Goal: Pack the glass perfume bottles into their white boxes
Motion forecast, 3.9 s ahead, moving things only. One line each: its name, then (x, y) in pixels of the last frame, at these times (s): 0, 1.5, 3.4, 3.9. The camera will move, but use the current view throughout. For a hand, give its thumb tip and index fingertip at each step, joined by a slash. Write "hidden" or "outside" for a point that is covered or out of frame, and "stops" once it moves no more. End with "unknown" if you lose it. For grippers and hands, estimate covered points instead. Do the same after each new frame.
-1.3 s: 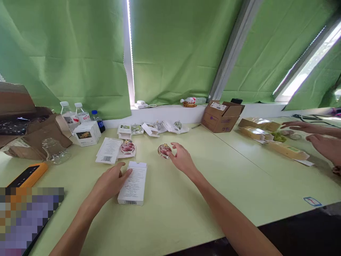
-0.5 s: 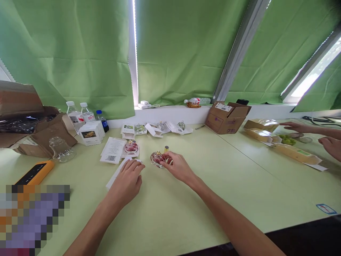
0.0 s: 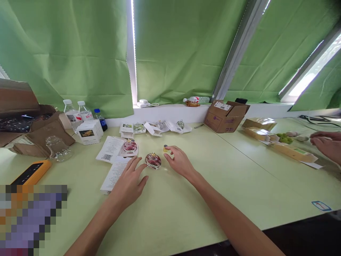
small gold perfume cap: (167, 150) (168, 158) (168, 165) (167, 164)
left hand: (144, 176)/(148, 167) (150, 176)/(155, 163) (149, 168)/(153, 160) (149, 168)/(153, 160)
right hand: (166, 154)/(164, 149) (167, 162)/(163, 158) (169, 168)/(167, 169) (168, 167)/(164, 166)

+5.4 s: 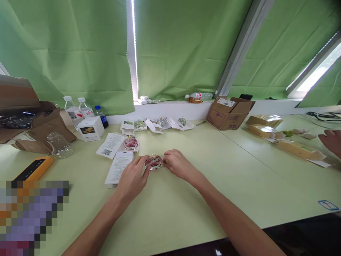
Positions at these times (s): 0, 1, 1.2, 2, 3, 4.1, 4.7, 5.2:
right hand: (165, 162)/(164, 167) (162, 157)/(158, 155) (161, 158)/(156, 157) (161, 157)/(156, 154) (159, 157)/(154, 154) stops

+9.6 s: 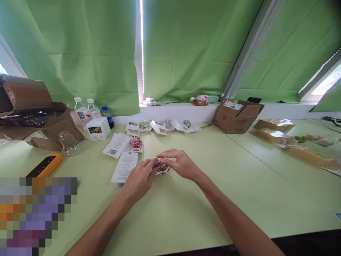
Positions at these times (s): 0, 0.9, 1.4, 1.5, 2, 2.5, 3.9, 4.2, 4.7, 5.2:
small gold perfume cap: hidden hidden (179, 161) (179, 161) (179, 159) (170, 161) (171, 158) (176, 160) hidden hidden
left hand: (157, 170)/(161, 163) (156, 170)/(161, 163) (157, 170)/(160, 162) (157, 170)/(160, 162) (157, 170)/(160, 162) (156, 170)/(161, 163) (159, 170)/(160, 154) (159, 170)/(161, 161) stops
right hand: (162, 160)/(156, 158) (161, 163)/(157, 153) (175, 148)/(171, 149) (178, 147)/(176, 151) (180, 162)/(176, 161) (174, 159)/(171, 158) (173, 160)/(170, 156) (176, 164)/(174, 163) (165, 154)/(161, 156) (162, 157)/(162, 162)

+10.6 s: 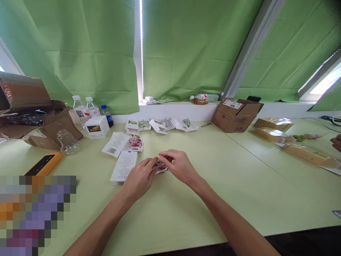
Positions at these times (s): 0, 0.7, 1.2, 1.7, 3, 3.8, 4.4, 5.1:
small gold perfume cap: (174, 161) (174, 161) (174, 161) (175, 161) (162, 155) (161, 157) stops
right hand: (161, 157)/(157, 160) (160, 160)/(158, 156) (171, 150)/(174, 157) (176, 162)/(175, 161) (164, 158)/(161, 153) (166, 155)/(164, 158) (165, 156)/(165, 162) (165, 157)/(165, 163)

